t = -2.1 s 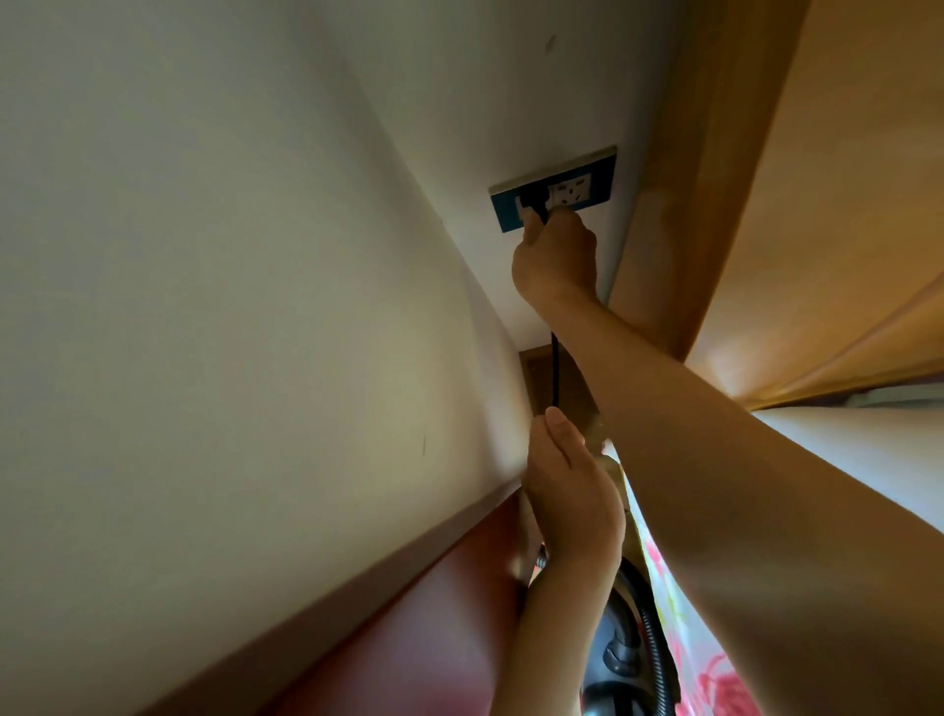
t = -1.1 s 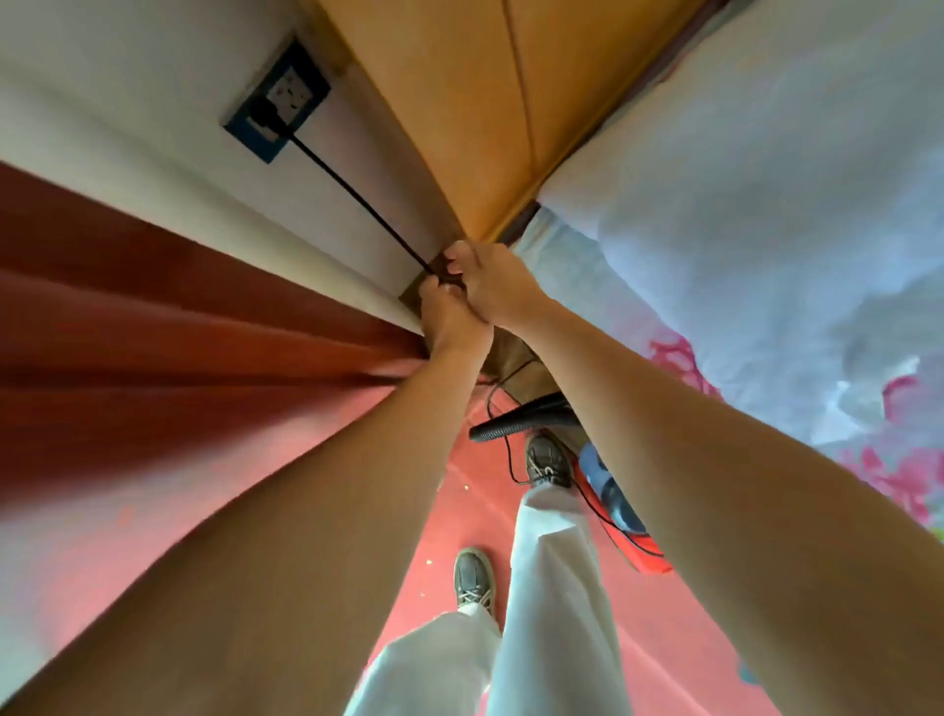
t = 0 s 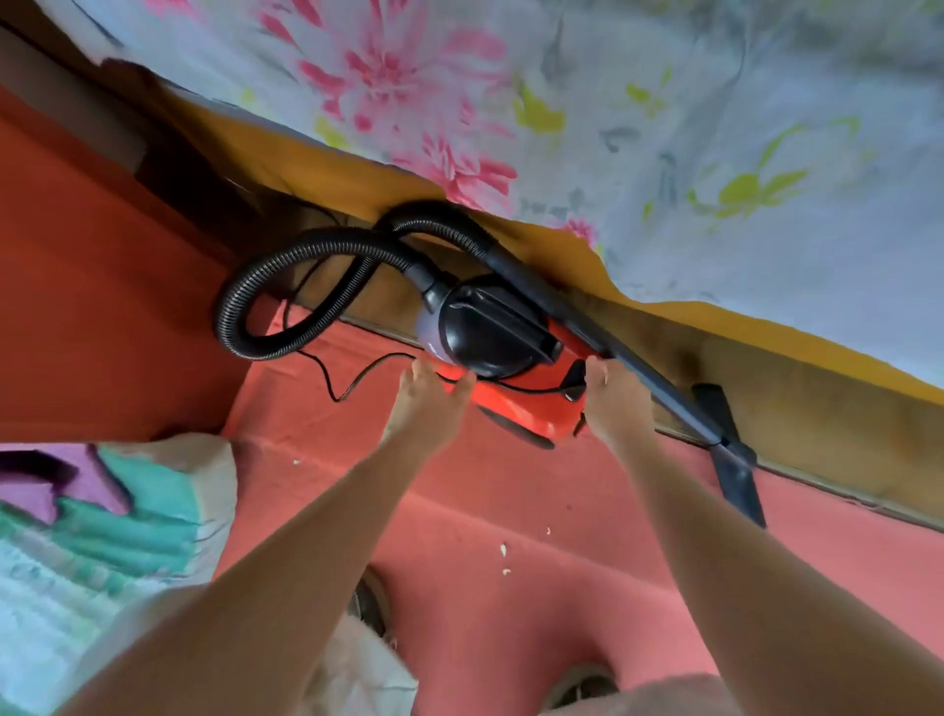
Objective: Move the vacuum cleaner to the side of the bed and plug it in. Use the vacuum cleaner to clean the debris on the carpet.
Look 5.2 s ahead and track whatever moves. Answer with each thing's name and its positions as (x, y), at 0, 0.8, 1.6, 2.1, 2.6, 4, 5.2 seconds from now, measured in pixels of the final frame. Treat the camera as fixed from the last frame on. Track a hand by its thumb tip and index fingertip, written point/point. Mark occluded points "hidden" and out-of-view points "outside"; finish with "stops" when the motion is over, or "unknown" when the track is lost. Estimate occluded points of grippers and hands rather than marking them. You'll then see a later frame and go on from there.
red and black canister vacuum cleaner: (509, 354) (509, 354) (511, 364) (509, 369) (508, 369) (487, 431) (474, 458)
black vacuum hose and wand with floor nozzle: (509, 266) (509, 266) (509, 266) (509, 266) (509, 266) (470, 304) (511, 314)
black power cord with plug: (376, 362) (479, 508) (389, 520) stops
left hand: (467, 375)/(436, 374) (520, 406)/(505, 413) (540, 419)/(445, 384) (553, 422)/(450, 384) (553, 420)/(449, 384) (421, 320)/(440, 324) (485, 331)/(485, 318)
right hand: (598, 358)/(593, 381) (596, 388)/(606, 416) (551, 405)/(566, 367) (557, 418)/(565, 351) (560, 410)/(568, 345) (471, 401)/(481, 403) (436, 450)/(463, 437)

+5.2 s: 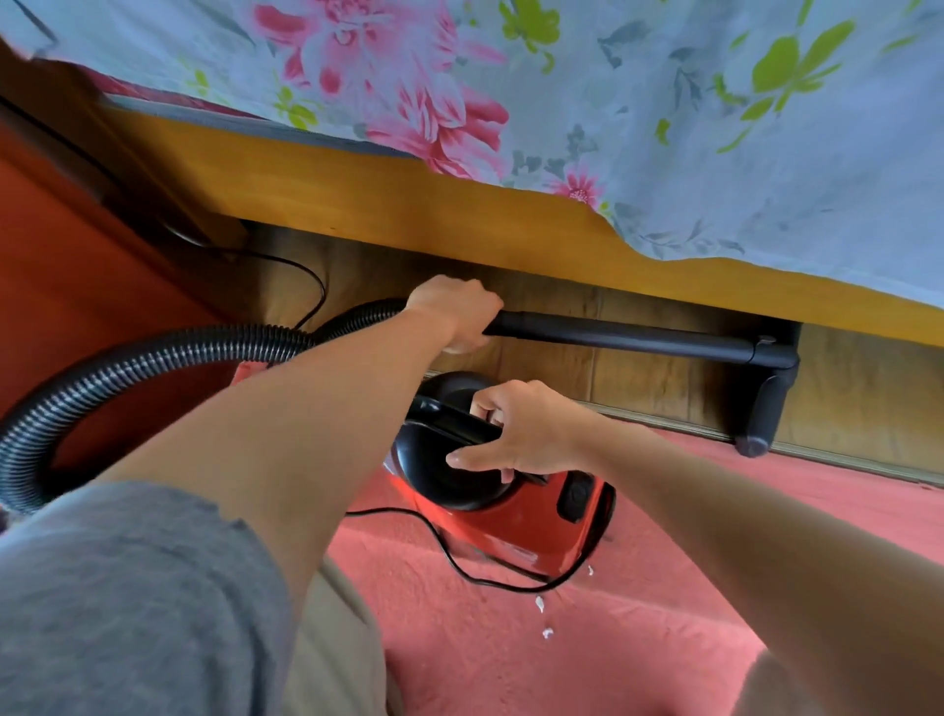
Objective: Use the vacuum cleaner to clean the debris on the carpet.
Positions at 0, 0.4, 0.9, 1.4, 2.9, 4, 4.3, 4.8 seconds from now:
black vacuum hose and wand with floor nozzle: (509, 323) (495, 310) (518, 241) (501, 230) hidden hidden hidden hidden
left hand: (487, 330)/(485, 318) (472, 296)/(475, 294) (388, 195)/(383, 161) (226, 162)/(195, 142) outside unknown
right hand: (450, 457)/(480, 441) (472, 346)/(530, 360) (562, 312)/(588, 321) (549, 296)/(575, 304) outside outside outside unknown

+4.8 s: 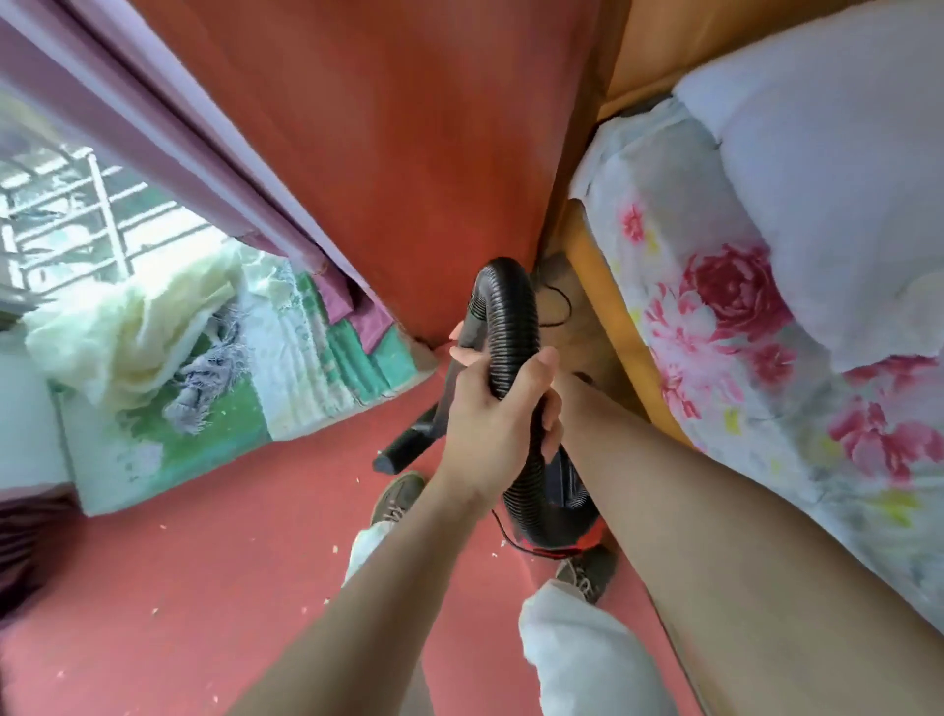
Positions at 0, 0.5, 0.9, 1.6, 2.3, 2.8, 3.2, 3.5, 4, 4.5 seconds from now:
black vacuum hose and wand with floor nozzle: (484, 303) (275, 528) (197, 677) outside outside (551, 703) (613, 675) (640, 638) (611, 682) outside
left hand: (549, 356)/(532, 396) (293, 551)/(392, 546) (265, 713)/(343, 636) outside outside/(498, 694) (535, 682)/(554, 674) (596, 647)/(618, 646) (625, 614)/(641, 603) (588, 670)/(599, 656) (527, 709)/(538, 696)

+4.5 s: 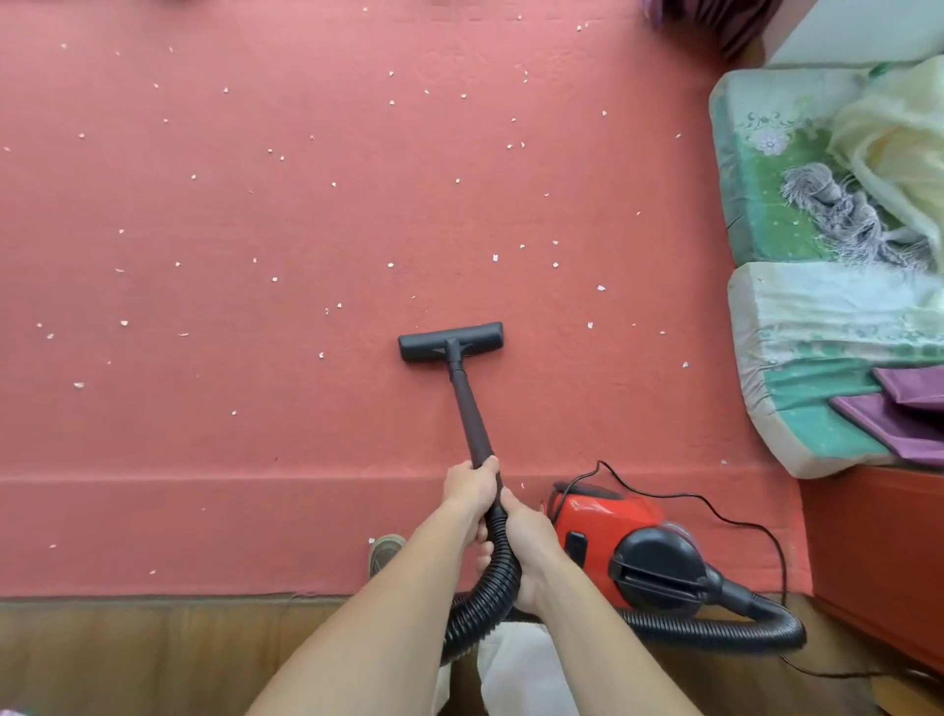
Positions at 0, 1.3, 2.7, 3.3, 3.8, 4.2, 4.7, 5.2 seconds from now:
black vacuum hose and wand with floor nozzle: (488, 480) (589, 446) (657, 501) (613, 471) (697, 539) (719, 555) (688, 542) (521, 527)
left hand: (492, 462)/(497, 479) (584, 444)/(583, 487) (573, 513)/(580, 503) (569, 508)/(565, 495) (622, 534)/(630, 529) (628, 534)/(642, 539) (601, 523)/(618, 525) (481, 573)/(484, 567)
right hand: (499, 490)/(477, 520) (579, 428)/(561, 441) (645, 483)/(636, 477) (599, 434)/(592, 444) (682, 507)/(672, 505) (707, 527)/(695, 512) (676, 512)/(664, 496) (503, 490)/(503, 505)

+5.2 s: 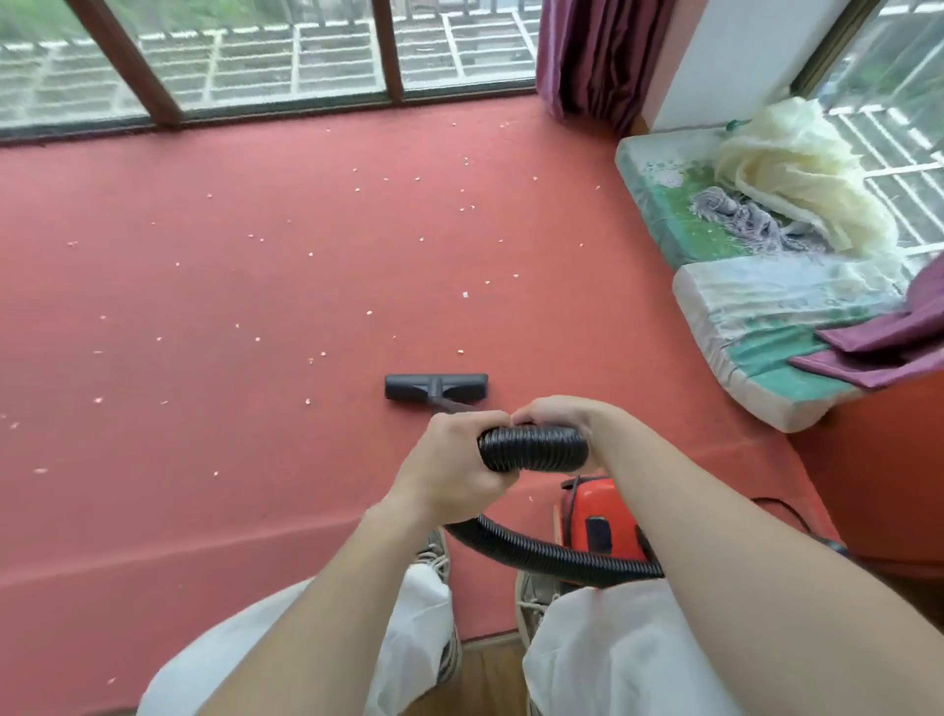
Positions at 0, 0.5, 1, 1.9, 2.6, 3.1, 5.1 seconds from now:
black vacuum hose and wand with floor nozzle: (538, 440) (479, 369) (499, 359) (495, 357) (495, 333) (482, 323) (325, 382)
left hand: (507, 468)/(510, 458) (445, 415)/(438, 413) (474, 394)/(476, 385) (462, 401)/(461, 394) (458, 373)/(451, 366) (458, 370)/(448, 359) (348, 410)/(343, 389)
right hand: (513, 431)/(516, 446) (471, 355)/(469, 363) (502, 364)/(507, 373) (493, 354)/(497, 354) (494, 324)/(503, 330) (476, 311)/(487, 322) unknown

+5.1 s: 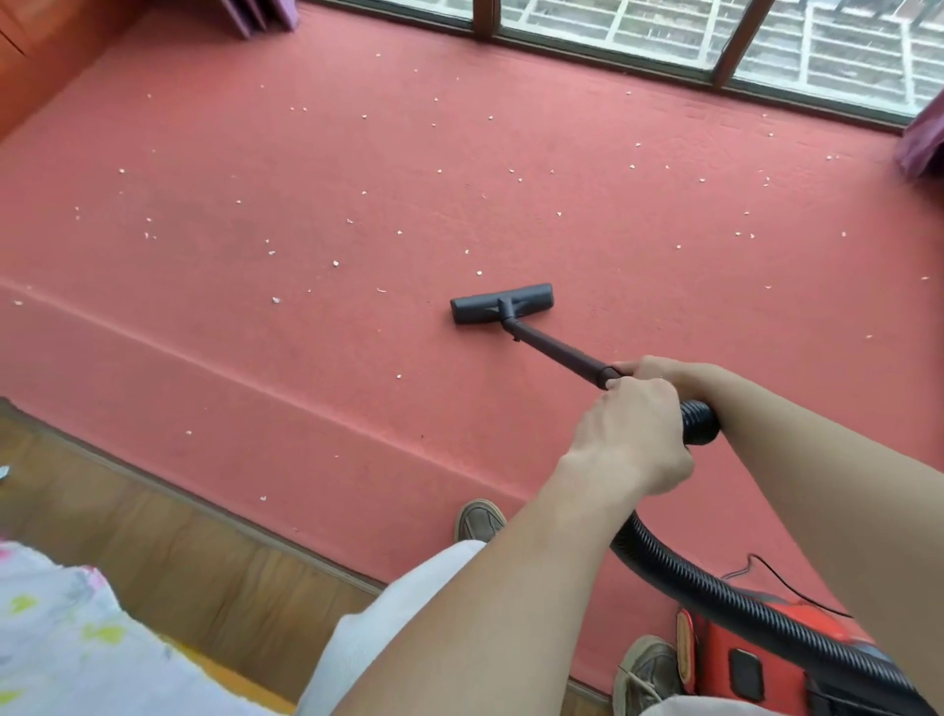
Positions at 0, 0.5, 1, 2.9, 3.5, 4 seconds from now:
black vacuum hose and wand with floor nozzle: (649, 391) (623, 371) (603, 355) (775, 386) outside outside

